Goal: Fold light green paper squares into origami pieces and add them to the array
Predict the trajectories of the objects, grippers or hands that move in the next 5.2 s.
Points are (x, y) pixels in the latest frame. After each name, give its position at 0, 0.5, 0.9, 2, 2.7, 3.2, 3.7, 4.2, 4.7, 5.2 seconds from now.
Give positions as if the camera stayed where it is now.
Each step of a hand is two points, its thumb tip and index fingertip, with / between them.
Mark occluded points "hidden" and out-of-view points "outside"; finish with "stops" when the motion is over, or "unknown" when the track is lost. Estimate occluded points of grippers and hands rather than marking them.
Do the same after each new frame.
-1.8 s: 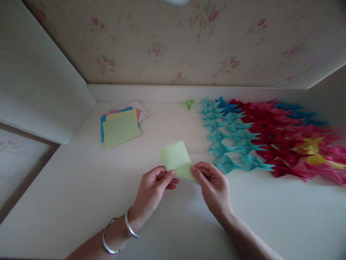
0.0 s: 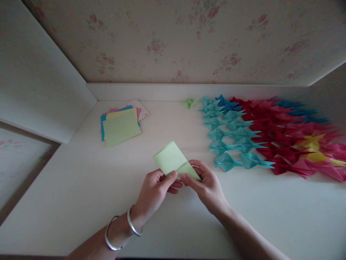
light green origami paper: (175, 162) (174, 161) (173, 164) (169, 162) (165, 162) (166, 164) (170, 163) (180, 167) (174, 164) (180, 164)
left hand: (178, 171)/(180, 178) (176, 169)/(178, 178) (180, 173)/(180, 183) (176, 170)/(176, 191) (170, 167)/(171, 187) (172, 169)/(175, 190) (176, 172)/(175, 193) (170, 178)/(182, 171) (166, 162)/(170, 160) (177, 172)/(180, 172)
right hand: (182, 174)/(186, 166) (182, 173)/(186, 165) (183, 174)/(187, 167) (177, 180)/(176, 195) (218, 159)/(205, 165) (196, 166)/(194, 166) (190, 170)/(189, 164) (196, 168)/(194, 165) (180, 195)/(176, 185) (191, 173)/(187, 176)

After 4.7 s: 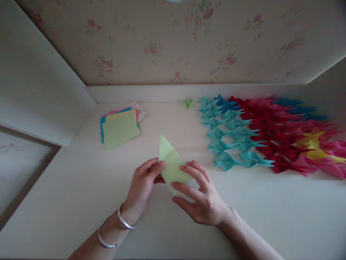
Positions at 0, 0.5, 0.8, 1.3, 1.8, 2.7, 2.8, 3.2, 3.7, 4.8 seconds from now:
light green origami paper: (173, 165) (179, 165) (180, 164) (182, 165) (182, 165) (180, 166) (180, 165) (179, 165) (180, 167) (178, 168)
left hand: (165, 162)/(169, 161) (175, 172)/(179, 173) (171, 171)/(170, 159) (176, 177)/(174, 163) (179, 178)/(182, 177) (179, 175)/(181, 177) (179, 175)/(181, 177) (181, 179)/(182, 175) (181, 178)/(182, 180) (178, 177)/(179, 184)
right hand: (180, 195)/(175, 185) (190, 173)/(186, 176) (191, 172)/(188, 176) (192, 170)/(196, 167) (192, 168)/(195, 167) (191, 169)/(194, 168) (190, 169)/(192, 167) (190, 168)/(192, 166) (190, 167)/(192, 166) (187, 170)/(191, 165)

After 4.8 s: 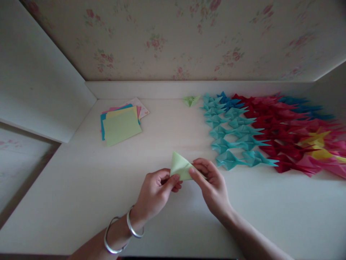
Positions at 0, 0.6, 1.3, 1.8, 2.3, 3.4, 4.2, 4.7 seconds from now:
light green origami paper: (181, 167) (185, 167) (191, 178) (187, 168) (179, 177) (183, 179) (182, 180) (183, 182)
left hand: (181, 175)/(182, 183) (182, 176)/(182, 182) (184, 177)/(182, 192) (177, 177)/(178, 169) (190, 187)/(185, 169) (188, 189)/(183, 166) (189, 188)/(185, 167) (190, 192)/(187, 169)
right hand: (190, 169)/(194, 164) (185, 173)/(179, 188) (195, 170)/(183, 171) (191, 167)/(185, 171) (185, 177)/(176, 166) (187, 179)/(182, 162) stops

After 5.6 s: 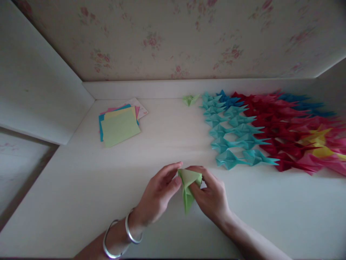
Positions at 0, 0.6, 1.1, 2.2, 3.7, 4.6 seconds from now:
light green origami paper: (189, 185) (190, 196) (189, 196) (186, 193) (191, 199) (182, 191)
left hand: (180, 178)/(183, 165) (181, 173)/(187, 172) (182, 173)/(185, 179) (182, 172)/(183, 179) (181, 175)/(184, 173) (180, 169)/(182, 174)
right hand: (191, 179)/(186, 174) (189, 183)/(181, 181) (188, 185)/(181, 180) (191, 188)/(181, 173) (188, 190)/(185, 170) (196, 181)/(188, 180)

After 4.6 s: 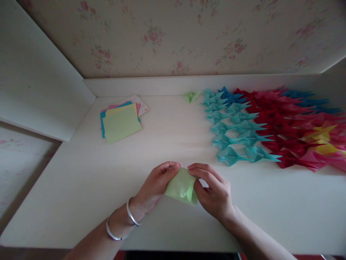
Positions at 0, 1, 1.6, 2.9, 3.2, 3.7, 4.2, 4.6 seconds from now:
light green origami paper: (182, 186) (173, 177) (177, 185) (183, 193) (181, 193) (183, 180) (179, 177) (181, 174)
left hand: (181, 164)/(183, 169) (167, 156)/(167, 159) (175, 161)/(176, 170) (178, 169)/(180, 181) (177, 169)/(178, 176) (176, 167)/(176, 164) (172, 162)/(174, 163) (169, 169)/(174, 159)
right hand: (197, 176)/(189, 175) (185, 176)/(182, 164) (182, 192)/(180, 170) (184, 175)/(184, 185) (183, 174)/(181, 183) (189, 166)/(183, 174) (190, 171)/(184, 164) (197, 178)/(187, 164)

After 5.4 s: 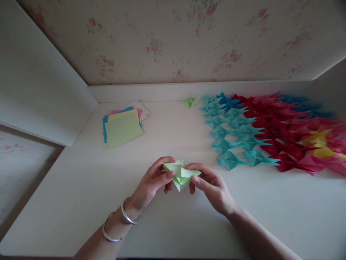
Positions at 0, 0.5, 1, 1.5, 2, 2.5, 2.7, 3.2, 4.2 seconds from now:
light green origami paper: (181, 174) (182, 174) (184, 175) (182, 178) (180, 177) (180, 175) (181, 175) (180, 176) (181, 181)
left hand: (174, 171)/(176, 163) (174, 169)/(174, 161) (181, 181)/(180, 167) (181, 188)/(186, 174) (176, 181)/(184, 174) (176, 179)/(183, 176) (179, 179)/(183, 176) (181, 175)/(181, 188) (181, 175)/(183, 170)
right hand: (192, 177)/(186, 170) (194, 176)/(187, 171) (198, 172)/(190, 168) (195, 183)/(187, 177) (192, 191)/(189, 176) (192, 182)/(188, 179) (192, 178)/(187, 178) (190, 178)/(186, 181) (187, 177)/(186, 181)

